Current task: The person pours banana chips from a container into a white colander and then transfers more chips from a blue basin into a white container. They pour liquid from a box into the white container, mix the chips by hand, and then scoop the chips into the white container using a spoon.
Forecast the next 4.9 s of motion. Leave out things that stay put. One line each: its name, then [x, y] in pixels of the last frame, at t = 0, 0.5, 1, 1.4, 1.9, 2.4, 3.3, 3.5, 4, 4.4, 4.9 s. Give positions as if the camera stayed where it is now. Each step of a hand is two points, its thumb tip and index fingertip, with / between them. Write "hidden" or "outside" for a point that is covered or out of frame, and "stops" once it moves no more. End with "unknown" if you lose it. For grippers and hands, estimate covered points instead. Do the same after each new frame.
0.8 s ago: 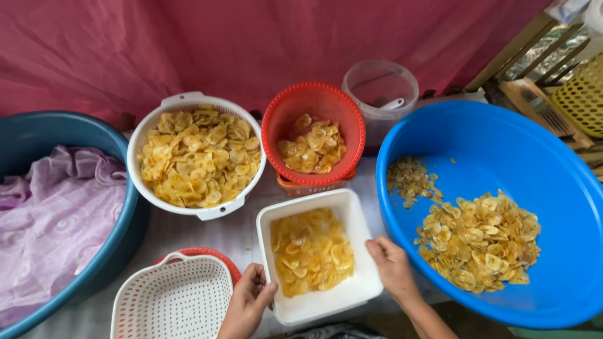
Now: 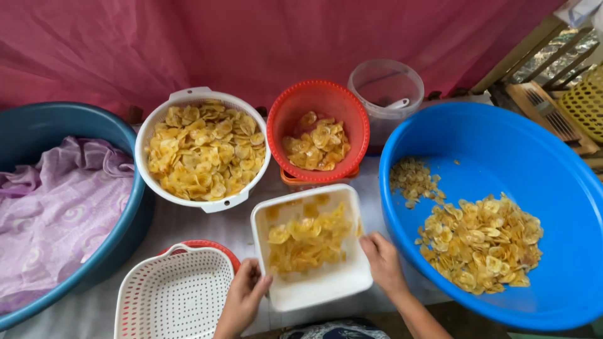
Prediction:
white square plastic tub of banana chips: [312, 247] [311, 253] [313, 256] [324, 257] [322, 258] [323, 254] [313, 252] [319, 253] [324, 260] [319, 257] [319, 254]
left hand: [272, 284]/[268, 280] [269, 289]/[265, 282] [269, 292]/[265, 285] [269, 304]/[264, 297] [271, 304]/[265, 296] [269, 302]/[262, 294] [267, 282]/[263, 278] [270, 295]/[264, 285] [271, 289]/[266, 283] [268, 294]/[264, 283] [265, 290]/[263, 288]
right hand: [367, 246]/[371, 256] [365, 246]/[365, 254] [368, 248]/[369, 255] [384, 260]/[383, 262] [382, 259]/[380, 263] [383, 256]/[379, 260] [367, 244]/[370, 257] [375, 252]/[374, 256] [377, 256]/[379, 265] [377, 250]/[378, 259] [375, 249]/[379, 260]

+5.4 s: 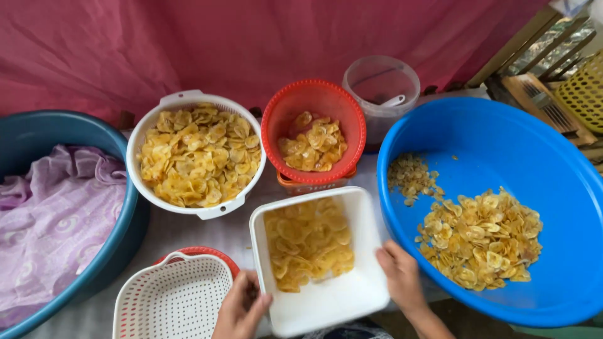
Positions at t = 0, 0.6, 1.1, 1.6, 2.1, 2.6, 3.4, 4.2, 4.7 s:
white square plastic tub of banana chips: [318, 260] [331, 263] [328, 264] [328, 266] [326, 264] [320, 267] [306, 239] [341, 212] [352, 62]
left hand: [264, 297]/[263, 294] [258, 305]/[264, 305] [273, 315]/[266, 307] [274, 312]/[268, 302] [270, 304]/[270, 302] [272, 309]/[267, 300] [206, 278]/[221, 237] [226, 257]/[220, 230] [254, 94]/[257, 91]
right hand: [380, 258]/[377, 264] [396, 275]/[392, 270] [389, 267]/[386, 274] [387, 264]/[385, 267] [387, 264]/[383, 267] [379, 259]/[381, 266] [370, 250]/[364, 232] [393, 226]/[396, 222] [380, 99]/[388, 99]

